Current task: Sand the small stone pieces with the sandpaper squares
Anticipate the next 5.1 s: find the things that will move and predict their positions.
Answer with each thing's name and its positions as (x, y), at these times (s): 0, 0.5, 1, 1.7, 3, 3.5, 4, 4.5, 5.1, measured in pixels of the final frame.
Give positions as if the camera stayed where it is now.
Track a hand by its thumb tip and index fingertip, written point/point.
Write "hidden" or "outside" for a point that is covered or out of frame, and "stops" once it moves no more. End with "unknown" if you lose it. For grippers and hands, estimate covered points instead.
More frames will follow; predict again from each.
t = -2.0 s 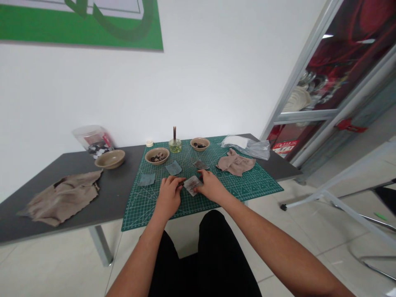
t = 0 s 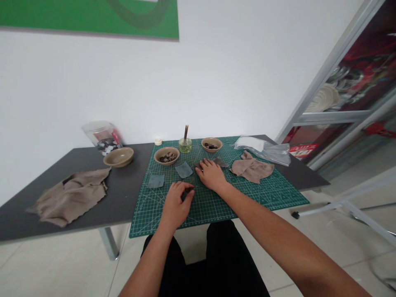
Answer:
blue-grey sandpaper square: (184, 170) (184, 172) (184, 171) (193, 150) (194, 153) (194, 153) (196, 153) (199, 149) (193, 158)
small dark stone piece: (186, 192) hidden hidden (188, 154) stops
left hand: (193, 190)/(195, 189) (186, 187)/(189, 183) (182, 156)/(179, 154) (190, 156)/(189, 154) (189, 158)/(188, 155) (189, 158)/(188, 158) (190, 159)/(189, 159) (191, 158)/(189, 157) (189, 159)/(186, 154)
right hand: (197, 168)/(200, 162) (186, 182)/(178, 168) (182, 180)/(179, 175) (194, 152)/(197, 152) (192, 155)/(192, 151) (192, 154)/(191, 153) (193, 154)/(192, 154) (195, 149)/(196, 149) (191, 158)/(189, 155)

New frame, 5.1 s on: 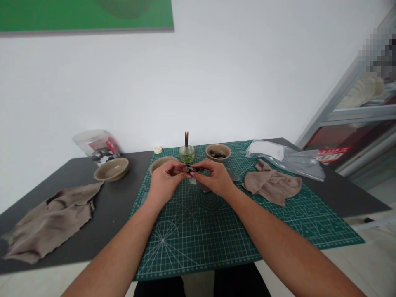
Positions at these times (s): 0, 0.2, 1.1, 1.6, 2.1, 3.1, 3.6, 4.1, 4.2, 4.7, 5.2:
blue-grey sandpaper square: (194, 174) (195, 176) (196, 176) (195, 177) (198, 170) (200, 166) (194, 172) (194, 170) (196, 169) (196, 170) (187, 168)
left hand: (189, 174)/(185, 167) (189, 176)/(188, 170) (190, 174)/(188, 169) (189, 173)/(187, 168) (186, 166)/(185, 163) (191, 173)/(187, 169) (189, 170)/(183, 166) (190, 171)/(184, 167) (191, 172)/(186, 168) (190, 172)/(185, 168) (188, 171)/(186, 170)
right hand: (191, 174)/(189, 169) (190, 173)/(188, 170) (195, 171)/(189, 172) (195, 172)/(188, 173) (194, 167)/(200, 160) (194, 174)/(199, 165) (194, 167)/(194, 157) (190, 174)/(196, 162) (192, 176)/(196, 162) (192, 174)/(197, 167) (194, 174)/(183, 164)

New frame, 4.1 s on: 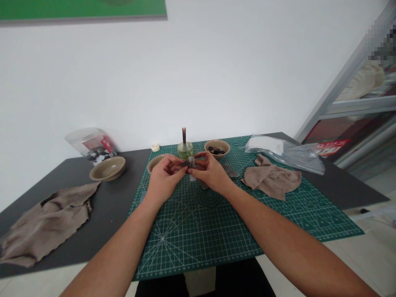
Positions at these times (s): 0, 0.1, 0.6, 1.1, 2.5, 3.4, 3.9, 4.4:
left hand: (188, 168)/(182, 165) (189, 169)/(184, 166) (189, 169)/(183, 165) (186, 169)/(184, 167) (184, 164)/(181, 156) (186, 168)/(184, 167) (187, 168)/(185, 167) (183, 165)/(184, 160)
right hand: (189, 172)/(195, 159) (190, 173)/(195, 159) (191, 171)/(195, 164) (193, 171)/(181, 162) (198, 163)/(191, 155) (192, 173)/(179, 161) (193, 173)/(180, 161) (198, 165)/(191, 154)

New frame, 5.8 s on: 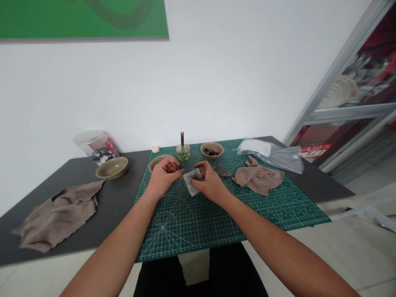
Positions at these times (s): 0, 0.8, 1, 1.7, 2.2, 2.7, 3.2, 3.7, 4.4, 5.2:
blue-grey sandpaper square: (192, 181) (194, 204) (191, 205) (191, 206) (192, 207) (192, 206) (192, 206) (190, 210) (194, 207) (188, 180)
small dark stone piece: (181, 168) (190, 211) (197, 204) (193, 204) (198, 202) (197, 202) (195, 202) (190, 205) (202, 196) (224, 183)
left hand: (185, 171)/(179, 168) (194, 211)/(190, 212) (194, 213)/(195, 208) (191, 217)/(192, 206) (190, 218)/(191, 206) (190, 218)/(191, 204) (192, 218)/(189, 205) (191, 218)/(189, 206) (190, 217)/(190, 206) (183, 186)/(186, 184)
right hand: (192, 182)/(195, 169) (196, 215)/(189, 208) (198, 210)/(193, 204) (197, 210)/(193, 210) (200, 207)/(196, 207) (200, 209)/(198, 208) (197, 210)/(193, 209) (194, 209)/(190, 208) (202, 199)/(201, 195) (222, 186)/(223, 176)

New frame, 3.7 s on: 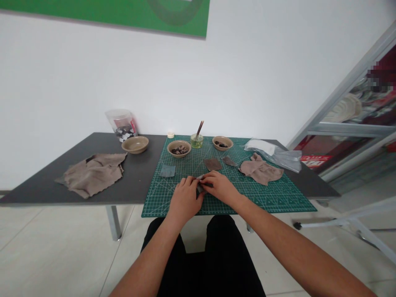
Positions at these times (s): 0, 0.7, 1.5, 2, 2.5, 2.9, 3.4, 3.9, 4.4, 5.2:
blue-grey sandpaper square: (200, 186) (204, 184) (203, 161) (200, 168) stops
blue-grey sandpaper square: (167, 171) (167, 171) hidden hidden (164, 166) (188, 178) (193, 185) (193, 186) (192, 187) (190, 187)
small dark stone piece: (200, 182) (213, 175) (233, 167) (232, 166) (231, 168) (229, 169) (215, 180) (198, 180) (195, 181) (192, 185)
left hand: (202, 191)/(200, 182) (201, 190)/(201, 182) (199, 164)/(201, 163) (183, 174)/(181, 164) (171, 170)/(169, 167) (194, 179)/(186, 167) (190, 185)/(193, 182) stops
right hand: (204, 186)/(201, 184) (213, 178)/(212, 174) (232, 168)/(232, 162) (231, 169)/(231, 163) (231, 170)/(230, 167) (229, 171)/(229, 167) (214, 182)/(213, 179) (196, 186)/(196, 186) (195, 185)/(195, 186) (194, 188)/(194, 190)

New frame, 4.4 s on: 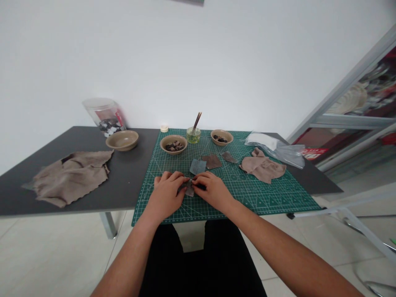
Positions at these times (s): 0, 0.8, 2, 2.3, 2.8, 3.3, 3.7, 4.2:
blue-grey sandpaper square: (189, 189) (187, 189) (190, 190) (190, 189) (191, 190) (187, 191) (182, 180) (193, 178)
small dark stone piece: (192, 182) (190, 186) (191, 185) (194, 183) (188, 183) (181, 183) (170, 178) (177, 180)
left hand: (185, 186)/(189, 181) (184, 187)/(189, 182) (184, 188)/(188, 182) (184, 188)/(189, 182) (189, 187)/(190, 181) (180, 185)/(180, 183) (170, 180)/(172, 178) (179, 184)/(179, 183)
right hand: (193, 187)/(192, 188) (191, 190)/(192, 193) (192, 187)/(193, 189) (194, 186)/(196, 189) (191, 188)/(191, 187) (186, 192)/(188, 173) (186, 180)/(188, 179) (194, 183)/(196, 184)

